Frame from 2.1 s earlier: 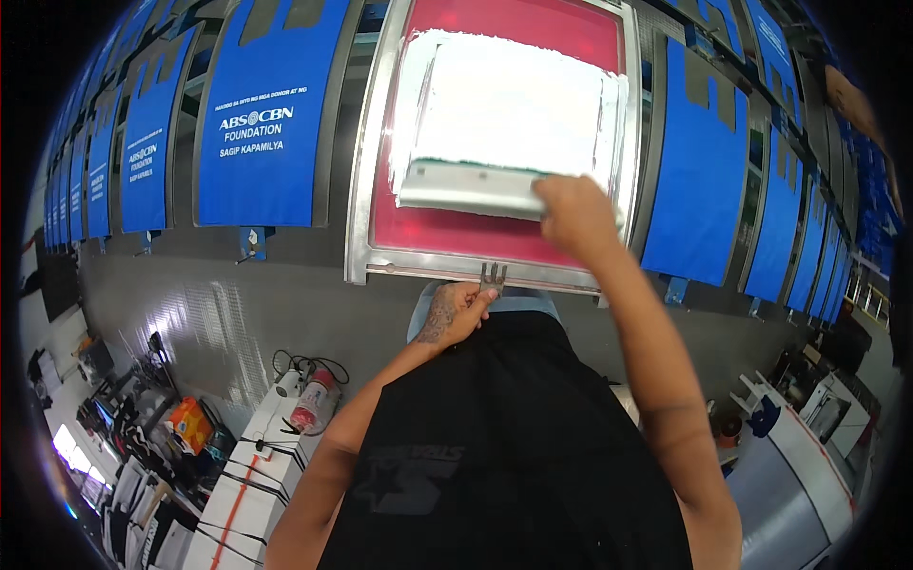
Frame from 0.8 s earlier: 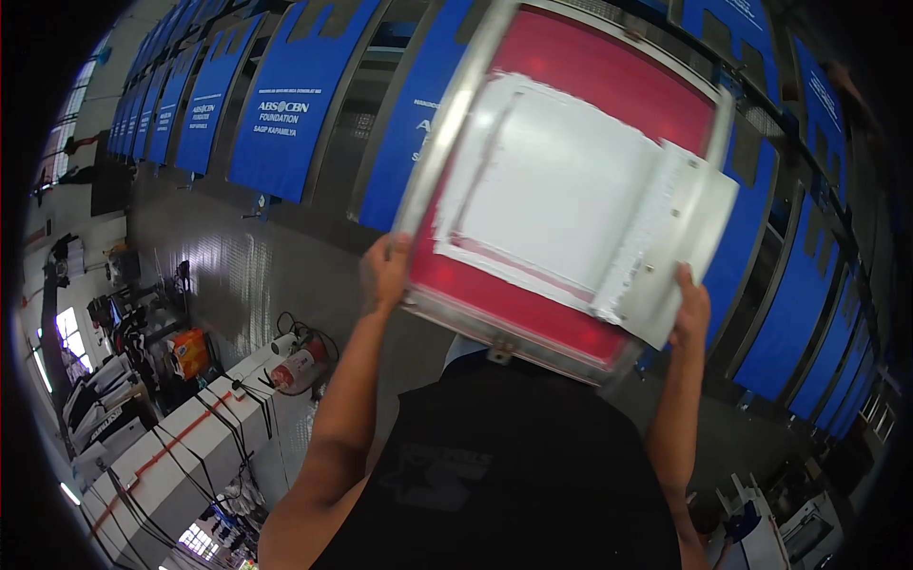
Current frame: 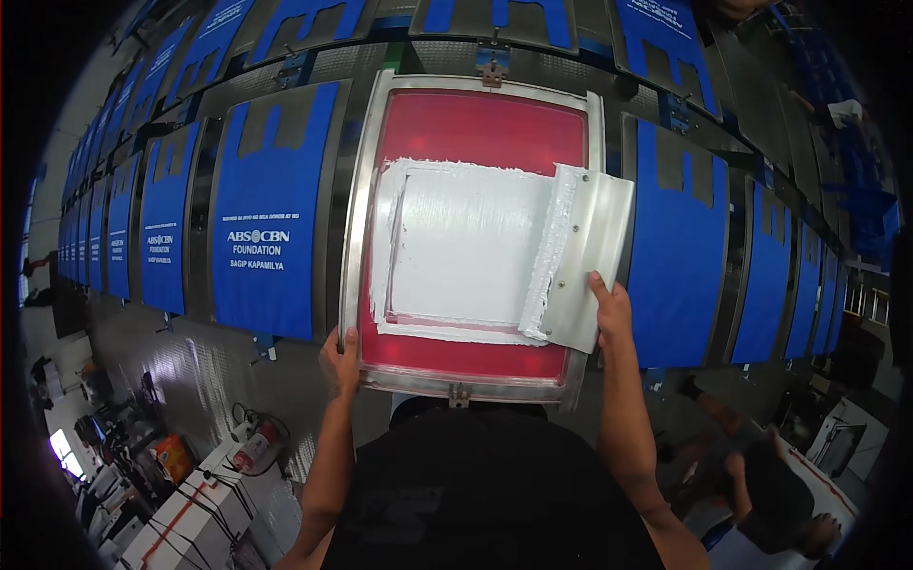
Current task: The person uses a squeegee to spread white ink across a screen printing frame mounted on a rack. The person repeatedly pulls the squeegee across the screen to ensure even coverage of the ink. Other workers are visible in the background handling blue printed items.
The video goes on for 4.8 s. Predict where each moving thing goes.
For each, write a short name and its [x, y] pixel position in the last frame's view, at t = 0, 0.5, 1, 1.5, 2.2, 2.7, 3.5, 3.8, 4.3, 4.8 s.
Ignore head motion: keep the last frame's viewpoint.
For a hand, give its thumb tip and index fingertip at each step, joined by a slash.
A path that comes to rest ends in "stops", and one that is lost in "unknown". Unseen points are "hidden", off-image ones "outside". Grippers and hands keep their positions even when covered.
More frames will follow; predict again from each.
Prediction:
aluminum-handled squeegee: [585, 259] [535, 227] [460, 266] [462, 341] [493, 248] [471, 334] [485, 224] [490, 168] [472, 164] [467, 161]
left hand: [354, 328]/[349, 327] [436, 399]/[426, 392] [463, 402]/[460, 405] [407, 336]/[402, 324] [420, 241]/[422, 244] [397, 325]/[400, 317] [416, 224]/[413, 216] [422, 179]/[414, 145] [448, 354]/[442, 361] [470, 408]/[461, 423]
right hand: [592, 271]/[583, 274] [558, 257]/[561, 242] [519, 285]/[501, 266] [533, 353]/[527, 331] [562, 267]/[577, 255] [544, 332]/[547, 323] [556, 238]/[566, 228] [562, 193]/[576, 174] [531, 179]/[541, 160] [518, 180]/[521, 161]

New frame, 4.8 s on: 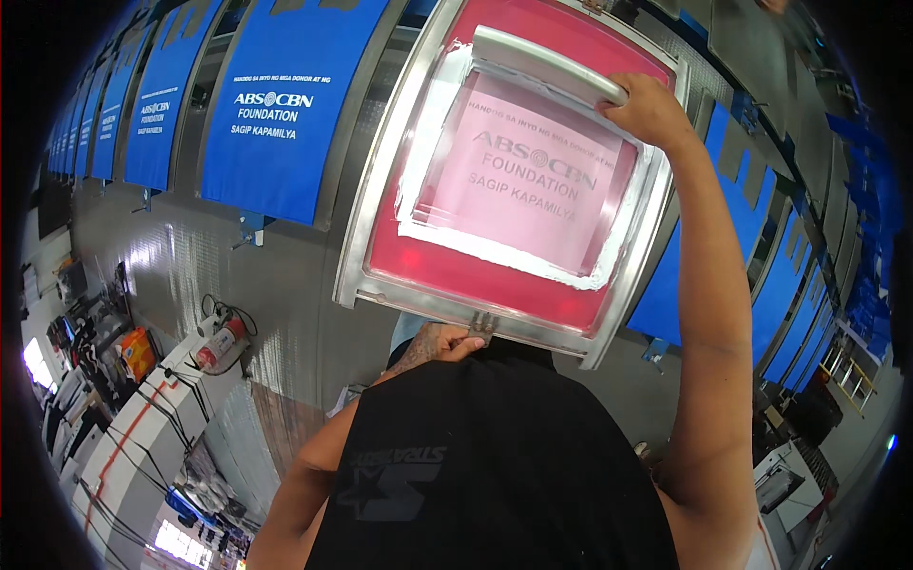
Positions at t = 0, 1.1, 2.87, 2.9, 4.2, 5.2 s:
metal screen printing frame with red mesh: [534, 150] [527, 158] [703, 244] stops
aluminum-handled squeegee: [552, 71] [627, 202] [739, 274] [739, 271] [669, 325] [672, 331]
left hand: [479, 337]/[462, 351] [344, 203]/[339, 213] [608, 303]/[588, 288] [607, 315]/[591, 304] [620, 309]/[627, 299] [633, 308]/[638, 308]
right hand: [604, 109]/[609, 92] [641, 213]/[624, 217] [739, 288]/[729, 284] [740, 287]/[731, 282] [699, 343]/[704, 335] [703, 340]/[706, 332]

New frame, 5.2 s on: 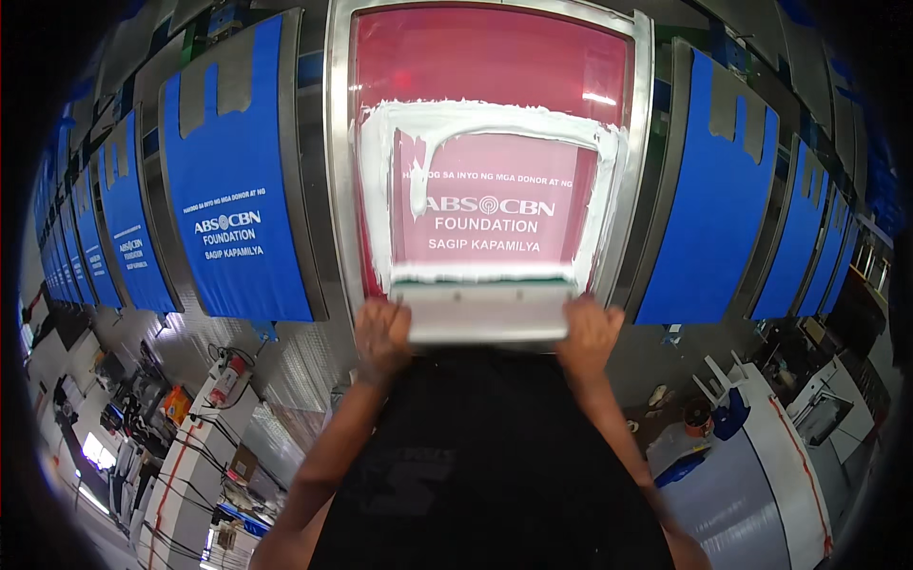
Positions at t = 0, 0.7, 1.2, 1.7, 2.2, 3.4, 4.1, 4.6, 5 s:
metal screen printing frame with red mesh: [488, 178] [488, 178] [488, 178] [486, 164] [494, 175] [490, 178] [665, 206] [672, 194] [678, 200]
aluminum-handled squeegee: [485, 312] [488, 262] [506, 76] [469, 79] [483, 117] [611, 209] [744, 251] [745, 233] [726, 209]
left hand: [402, 301]/[405, 300] [400, 264]/[399, 262] [410, 102]/[389, 54] [478, 359]/[469, 363] [494, 362]/[482, 372] [342, 298]/[346, 302] [567, 297]/[547, 285] [589, 294]/[562, 279] [638, 347]/[633, 343]
right hand: [574, 304]/[572, 293] [578, 270]/[580, 259] [607, 116]/[618, 87] [546, 99]/[543, 59] [565, 153]/[551, 127] [628, 224]/[611, 223] [749, 265]/[738, 259] [751, 246]/[738, 240] [741, 235]/[740, 217]

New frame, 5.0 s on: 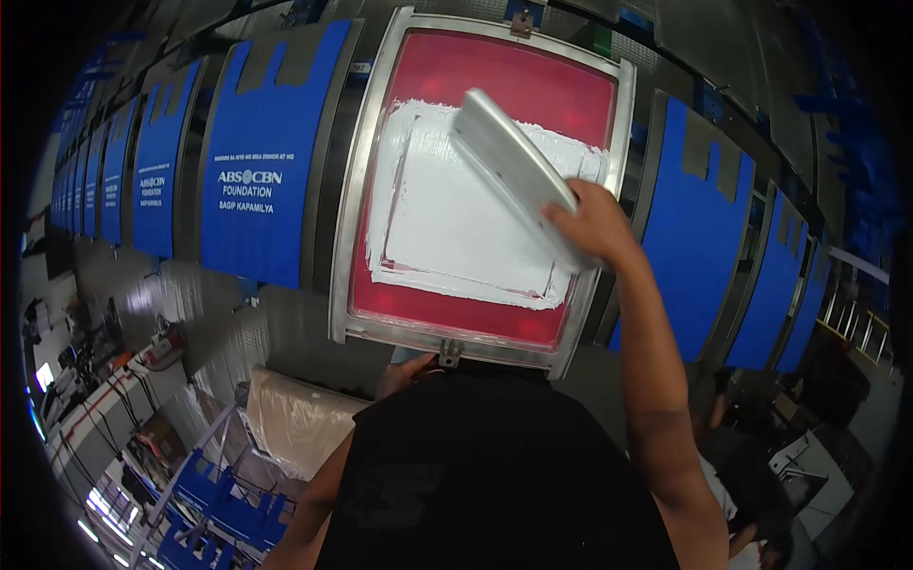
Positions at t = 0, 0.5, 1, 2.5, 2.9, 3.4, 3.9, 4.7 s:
aluminum-handled squeegee: [522, 180] [458, 231] [451, 292] [493, 181] [492, 198] [465, 294] [516, 120] [487, 109]
left hand: [430, 360]/[428, 356] [449, 361]/[447, 365] [453, 362]/[450, 364] [410, 186]/[409, 166] [418, 186]/[414, 178] [393, 279]/[399, 271] [442, 120]/[434, 89] [454, 363]/[447, 378]
right hand: [551, 211]/[559, 194] [528, 264]/[515, 236] [526, 317]/[519, 294] [575, 217]/[584, 201] [572, 233]/[577, 218] [550, 311]/[552, 299] [592, 160]/[606, 140] [541, 132]/[540, 111]

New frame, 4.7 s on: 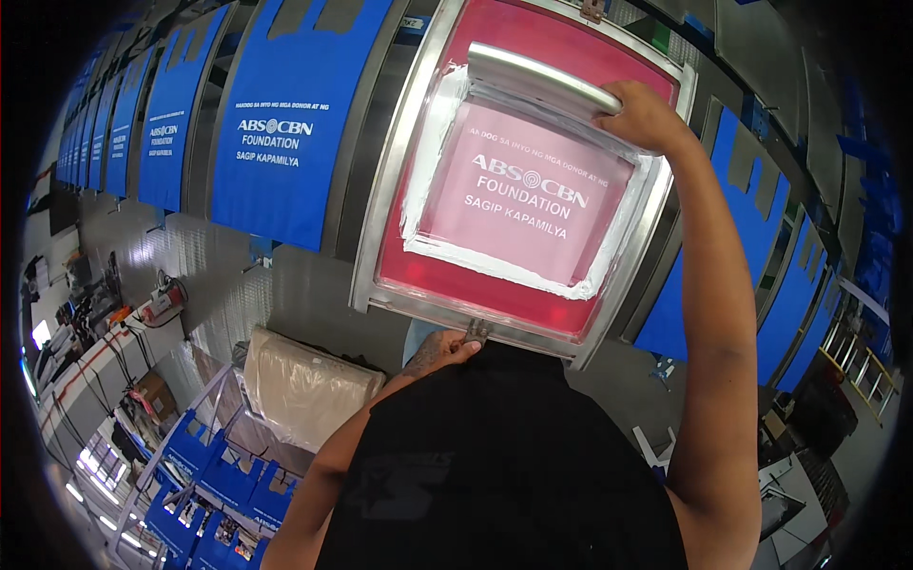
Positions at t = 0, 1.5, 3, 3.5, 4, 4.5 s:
metal screen printing frame with red mesh: [531, 164] [516, 169] [670, 233] [666, 236] [697, 250] [697, 250]
aluminum-handled squeegee: [546, 85] [618, 224] [736, 227] [682, 311] [674, 340] [683, 321]
left hand: [477, 344]/[466, 358] [347, 236]/[345, 262] [630, 385]/[623, 378] [634, 383]/[621, 381] [617, 341]/[624, 320] [638, 308]/[645, 302]
right hand: [600, 118]/[600, 97] [632, 237]/[615, 237] [743, 271]/[747, 255] [715, 332]/[713, 312] [708, 357]/[712, 345] [708, 338]/[719, 334]

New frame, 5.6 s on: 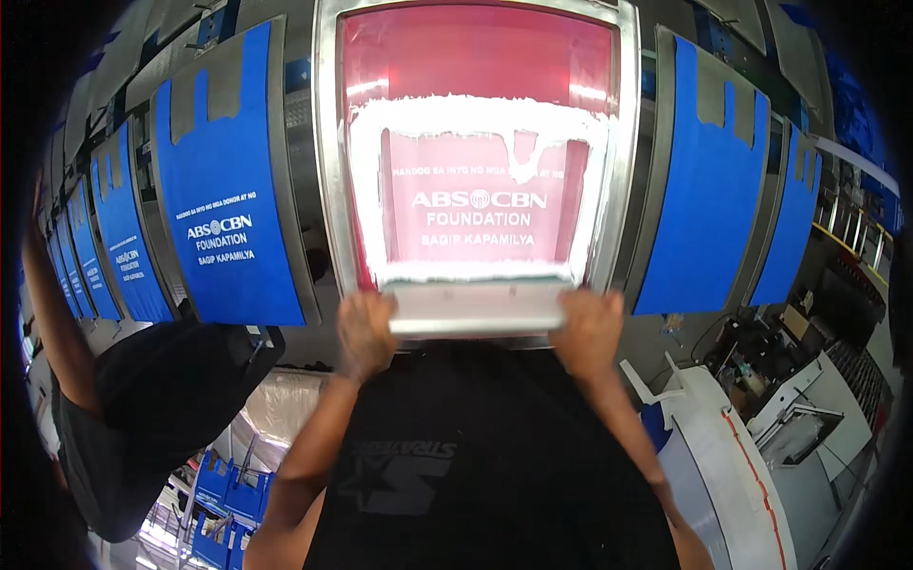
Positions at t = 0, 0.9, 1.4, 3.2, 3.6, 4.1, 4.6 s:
metal screen printing frame with red mesh: [478, 172] [478, 172] [480, 160] [528, 184] [650, 194] [652, 185] [637, 177]
aluminum-handled squeegee: [478, 306] [477, 86] [448, 85] [652, 227] [737, 246] [736, 220] [700, 157]
left hand: [387, 299]/[387, 290] [402, 103]/[368, 56] [483, 359]/[474, 367] [391, 306]/[386, 314] [554, 285]/[521, 286] [577, 290]/[553, 288] [640, 337]/[634, 335]
right hand: [565, 303]/[567, 287] [578, 115]/[593, 84] [522, 104]/[521, 76] [664, 241]/[648, 233] [745, 259]/[731, 250] [745, 235]/[731, 229] [729, 193]/[728, 176]

